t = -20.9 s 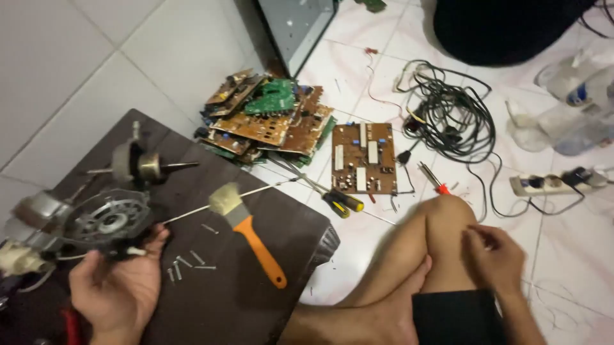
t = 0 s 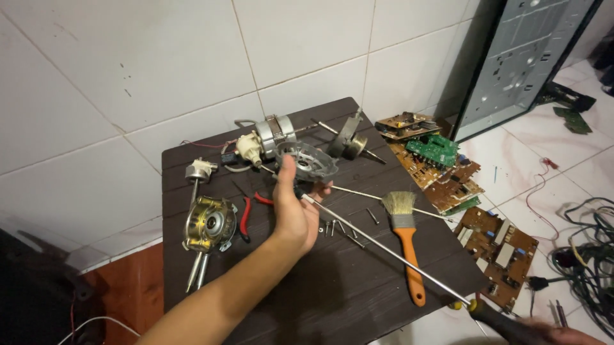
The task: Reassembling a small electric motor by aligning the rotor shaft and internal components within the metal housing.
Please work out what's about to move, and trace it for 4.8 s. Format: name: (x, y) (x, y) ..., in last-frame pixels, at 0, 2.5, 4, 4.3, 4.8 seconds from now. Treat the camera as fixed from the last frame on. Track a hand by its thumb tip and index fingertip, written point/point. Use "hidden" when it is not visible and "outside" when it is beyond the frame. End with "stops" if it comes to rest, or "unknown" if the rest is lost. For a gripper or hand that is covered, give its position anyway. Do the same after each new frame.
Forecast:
gray metal motor housing: (307, 165) (320, 165) (312, 160) (318, 163) (311, 161)
long screwdriver with black and yellow handle: (422, 273) hidden (474, 310) stops
black gearbox cover: (301, 191) (314, 190) (305, 187) (310, 192) (303, 189)
left hand: (283, 158)/(310, 158) (300, 152)/(313, 155) (293, 161)/(308, 157) (305, 158)/(310, 164) (277, 149)/(315, 154)

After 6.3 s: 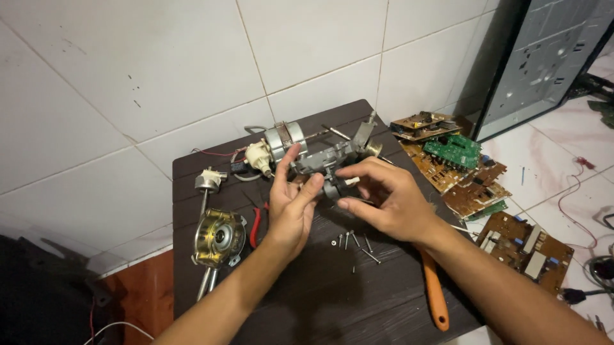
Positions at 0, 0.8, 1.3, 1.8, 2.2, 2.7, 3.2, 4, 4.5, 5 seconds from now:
gray metal motor housing: (324, 165) (289, 163) (296, 180) (312, 171) (324, 171) (304, 161) (299, 170) (322, 173) (318, 168) (318, 168)
white plastic gear shaft: (351, 181) (285, 182) (282, 199) (316, 195) (336, 195) (343, 182) (347, 186) (334, 198) (340, 196) (340, 195)
black gearbox cover: (342, 184) (357, 168) (349, 188) (347, 191) (345, 193) (343, 197) (343, 197) hidden hidden hidden
left hand: (320, 177)/(297, 147) (255, 160)/(291, 155) (261, 171)/(303, 145) (286, 171)/(297, 144) (315, 173)/(302, 140) (285, 158)/(279, 134) (269, 164)/(290, 135) (302, 176)/(300, 138) (318, 177)/(295, 137) (321, 178)/(292, 138)
right hand: (340, 200)/(340, 174) (352, 184)/(355, 162) (356, 206)/(352, 185) (339, 201)/(340, 185) (334, 197)/(332, 190) (345, 185)/(344, 177) (350, 186)/(350, 182) (336, 198)/(338, 194) stops

